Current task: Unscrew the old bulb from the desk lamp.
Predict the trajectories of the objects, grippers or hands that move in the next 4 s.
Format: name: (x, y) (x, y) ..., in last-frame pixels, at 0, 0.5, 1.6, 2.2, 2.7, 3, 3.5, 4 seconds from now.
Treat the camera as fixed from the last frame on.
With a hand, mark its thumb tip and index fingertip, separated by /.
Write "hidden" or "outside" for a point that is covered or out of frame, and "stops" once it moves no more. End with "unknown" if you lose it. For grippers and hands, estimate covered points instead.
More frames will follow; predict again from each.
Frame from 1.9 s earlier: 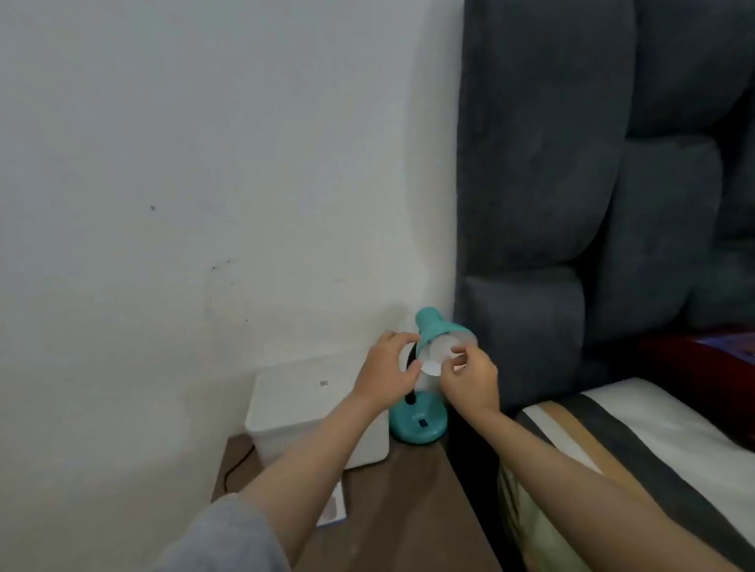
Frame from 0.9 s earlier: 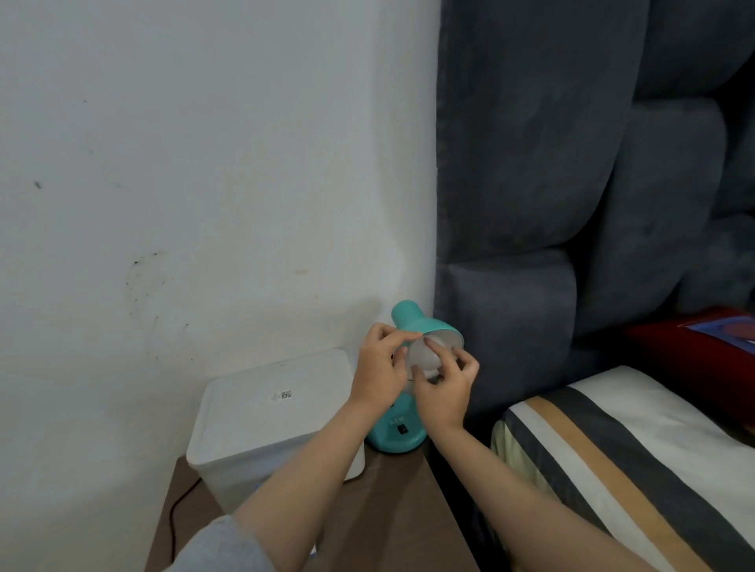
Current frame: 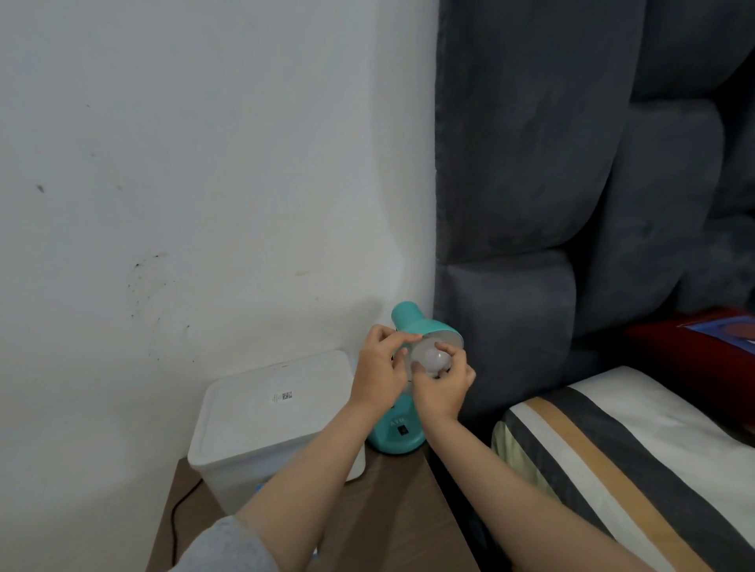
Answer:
white light bulb: (431, 357) (430, 355) (430, 355) (429, 356) (430, 355) (432, 358) (436, 367) (364, 510)
blue and white bulb carton: (265, 493) (265, 493) (265, 493) (265, 493) (265, 493) (265, 493) (265, 493) (288, 512)
left hand: (403, 348)/(421, 334) (404, 349)/(420, 334) (402, 350)/(419, 334) (401, 350)/(420, 335) (403, 352)/(422, 337) (400, 353)/(422, 338) (400, 360)/(414, 335) (307, 514)/(298, 485)
right hand: (413, 365)/(434, 344) (419, 346)/(450, 344) (409, 359)/(432, 343) (412, 359)/(436, 345) (408, 361)/(441, 342) (419, 354)/(430, 350) (426, 366)/(450, 357) (358, 497)/(383, 497)

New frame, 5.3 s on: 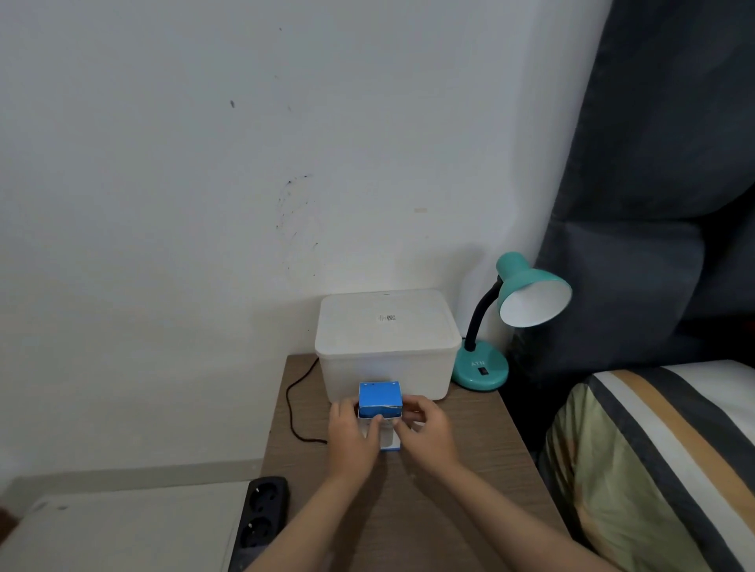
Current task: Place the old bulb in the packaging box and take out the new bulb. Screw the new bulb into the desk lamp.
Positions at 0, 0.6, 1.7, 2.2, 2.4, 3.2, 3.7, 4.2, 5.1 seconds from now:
white light bulb: hidden (380, 419) (413, 392) (420, 409) (417, 402) (446, 433) (502, 392) (566, 322) (537, 305)
blue and white bulb carton: (381, 413) (383, 434) (382, 431) (382, 431) (383, 433) (406, 426) (397, 440) stops
left hand: (379, 414)/(366, 399) (387, 432)/(363, 381) (386, 438)/(363, 386) (386, 436)/(366, 399) (386, 437)/(365, 399) (404, 427)/(397, 411) (425, 387)/(420, 364) (507, 323)/(508, 299) (510, 297)/(529, 284)
right hand: (396, 421)/(397, 397) (396, 416)/(397, 368) (413, 374)/(410, 371) (395, 376)/(396, 365) (395, 387)/(396, 388) (431, 399)/(428, 396) (510, 367)/(507, 363) (554, 324)/(583, 316) (516, 309)/(545, 296)

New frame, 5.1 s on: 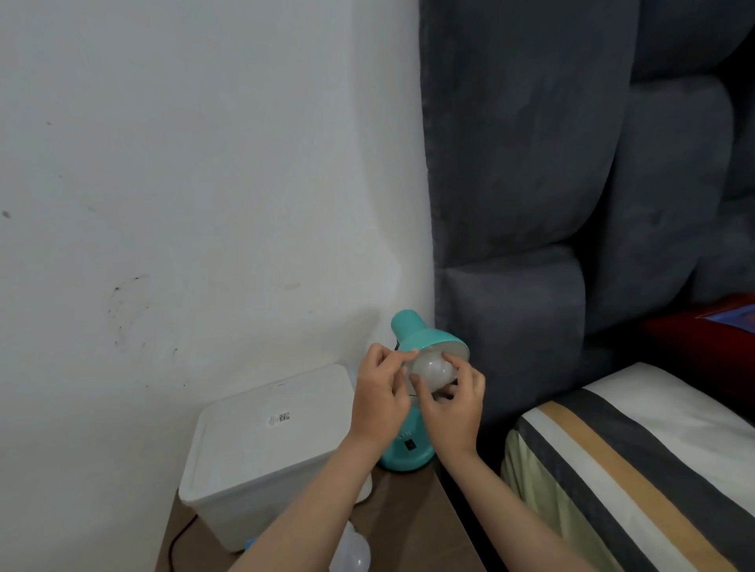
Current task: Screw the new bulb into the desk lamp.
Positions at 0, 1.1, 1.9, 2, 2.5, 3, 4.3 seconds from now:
white light bulb: (433, 369) (433, 364) (419, 351) (420, 348) (421, 349) (427, 365) (428, 368)
left hand: (399, 368)/(415, 350) (400, 367)/(415, 351) (384, 349)/(401, 333) (386, 350)/(403, 333) (385, 349)/(401, 334) (390, 363)/(406, 348) (392, 369)/(406, 357)
right hand: (413, 378)/(439, 356) (414, 370)/(443, 352) (409, 368)/(428, 337) (410, 359)/(430, 333) (409, 359)/(432, 334) (415, 379)/(438, 354) (415, 374)/(443, 358)

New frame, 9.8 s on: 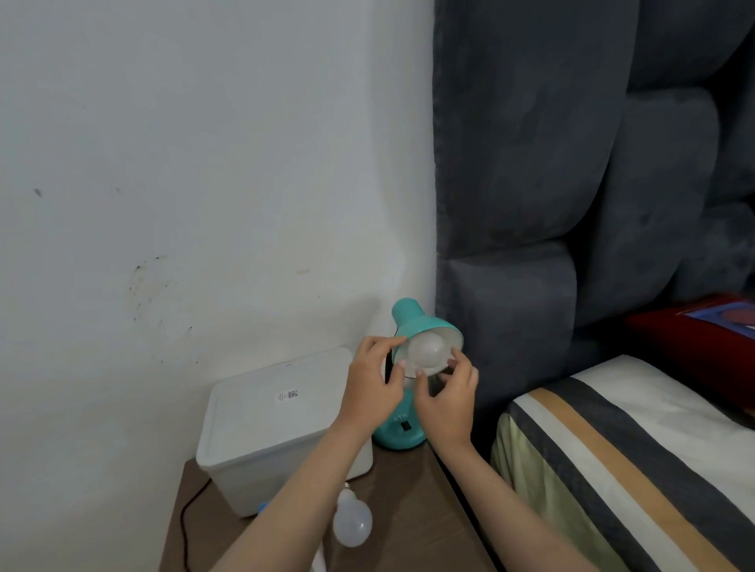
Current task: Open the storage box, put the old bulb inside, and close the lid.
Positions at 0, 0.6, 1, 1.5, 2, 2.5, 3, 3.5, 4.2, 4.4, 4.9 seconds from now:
white light bulb: (352, 519) (352, 519) (352, 519) (352, 519) (352, 519) (352, 519) (353, 508) (350, 464) (303, 384) (305, 383) (301, 397)
white storage box lid: (285, 399) (288, 398) (288, 386) (310, 414) outside outside outside stops
left hand: (400, 359)/(406, 338) (286, 440)/(222, 407) (277, 440)/(228, 416) (292, 505)/(218, 454) outside outside (265, 470)/(202, 448) (270, 435)/(194, 432) (270, 434)/(196, 432) (271, 435)/(197, 431) (255, 499)/(200, 490)
right hand: (419, 371)/(449, 350) (318, 438)/(347, 366) (314, 433)/(340, 370) (338, 492)/(368, 396) outside outside (340, 521)/(366, 495) (346, 489)/(353, 449) (310, 389)/(311, 365) (310, 387)/(315, 361) (380, 535)/(382, 492)

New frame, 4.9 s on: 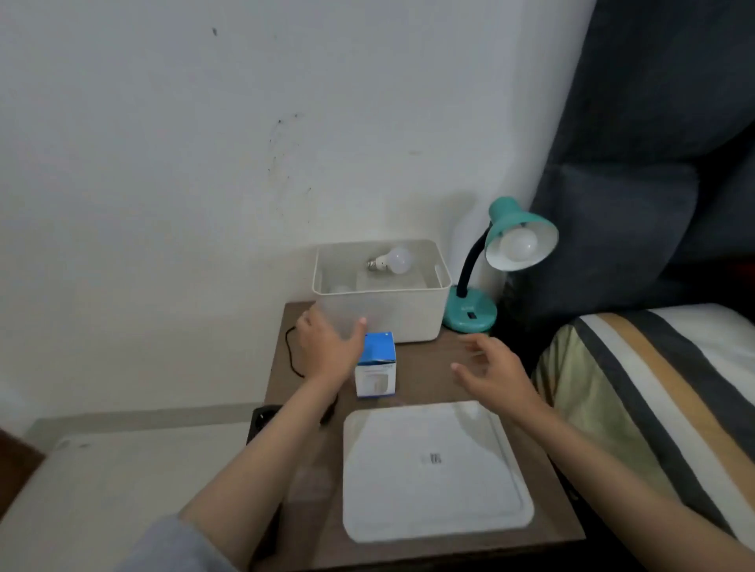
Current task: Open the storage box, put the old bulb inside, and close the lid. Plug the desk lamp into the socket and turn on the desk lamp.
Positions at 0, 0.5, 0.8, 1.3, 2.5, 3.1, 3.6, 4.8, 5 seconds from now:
white storage box lid: (433, 467) (425, 447) (427, 432) (395, 297) (382, 270) stops
black plug with cord: (329, 412) (329, 412) (329, 412) (329, 412) (329, 412) (329, 412) (329, 412) (310, 418) (301, 412)
left hand: (363, 318)/(321, 305) (399, 491)/(359, 466) (406, 485)/(365, 449) (368, 322)/(338, 310) (362, 278)/(342, 252) (366, 278)/(346, 251) (322, 350)/(306, 326) (283, 465)/(248, 432) (284, 466)/(248, 433)
right hand: (453, 366)/(458, 341) (468, 497)/(486, 454) (469, 484)/(493, 440) (425, 322)/(442, 294) (393, 269)/(413, 247) (391, 263)/(411, 255) (359, 331)/(357, 329) (310, 414)/(307, 402) (298, 410)/(296, 400)

